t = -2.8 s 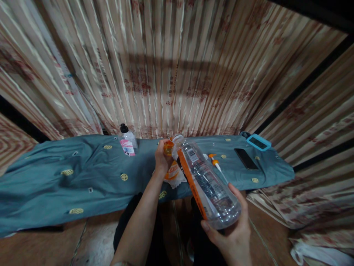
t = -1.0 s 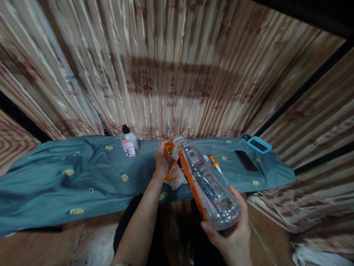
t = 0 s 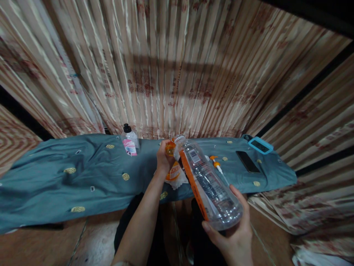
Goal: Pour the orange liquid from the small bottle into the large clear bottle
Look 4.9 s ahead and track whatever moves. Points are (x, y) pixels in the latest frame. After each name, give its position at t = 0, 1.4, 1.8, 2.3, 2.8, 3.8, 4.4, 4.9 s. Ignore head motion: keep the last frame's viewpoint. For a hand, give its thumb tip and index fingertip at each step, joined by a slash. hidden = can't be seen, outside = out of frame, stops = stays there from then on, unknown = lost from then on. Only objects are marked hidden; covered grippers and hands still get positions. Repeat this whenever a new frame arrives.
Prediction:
right hand: (203, 215)/(230, 189) (206, 214)/(227, 187) (205, 214)/(225, 185) (205, 211)/(226, 181) (209, 214)/(227, 182) (211, 209)/(226, 181) (210, 207)/(226, 179) (211, 210)/(228, 180)

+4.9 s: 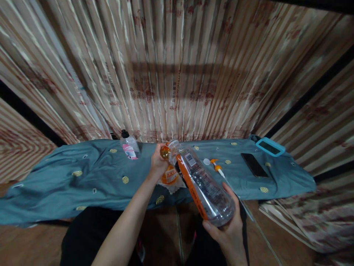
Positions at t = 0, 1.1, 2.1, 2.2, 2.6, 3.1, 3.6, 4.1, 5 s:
large clear bottle with orange label: (202, 184) (202, 187) (201, 186) (201, 186) (202, 185) (202, 184) (203, 186) (203, 187) (197, 189)
right hand: (202, 217)/(223, 186) (199, 218)/(223, 190) (198, 216)/(223, 190) (199, 217)/(223, 190) (199, 219)/(223, 189) (198, 215)/(223, 188) (199, 219)/(224, 189) (198, 220)/(223, 190) (192, 220)/(222, 191)

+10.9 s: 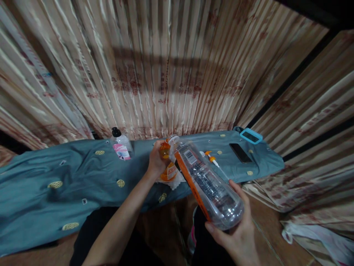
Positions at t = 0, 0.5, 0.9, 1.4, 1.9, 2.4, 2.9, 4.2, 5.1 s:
right hand: (206, 214)/(230, 183) (207, 214)/(229, 185) (207, 213)/(227, 184) (207, 215)/(226, 185) (208, 215)/(226, 185) (205, 217)/(225, 185) (205, 222)/(225, 184) (205, 217)/(225, 184) (204, 216)/(223, 183)

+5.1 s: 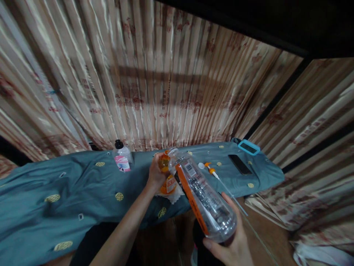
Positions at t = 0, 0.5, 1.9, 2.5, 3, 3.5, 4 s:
large clear bottle with orange label: (203, 197) (205, 196) (206, 195) (206, 192) stops
left hand: (173, 168)/(166, 157) (174, 168)/(166, 156) (174, 166)/(166, 157) (173, 166)/(165, 157) (174, 161)/(167, 155) (172, 158)/(166, 155) (172, 159)/(166, 156)
right hand: (205, 232)/(223, 196) (205, 231)/(223, 196) (208, 235)/(227, 195) (214, 230)/(227, 189) (217, 228)/(225, 187) (221, 230)/(226, 188) (218, 230)/(227, 187)

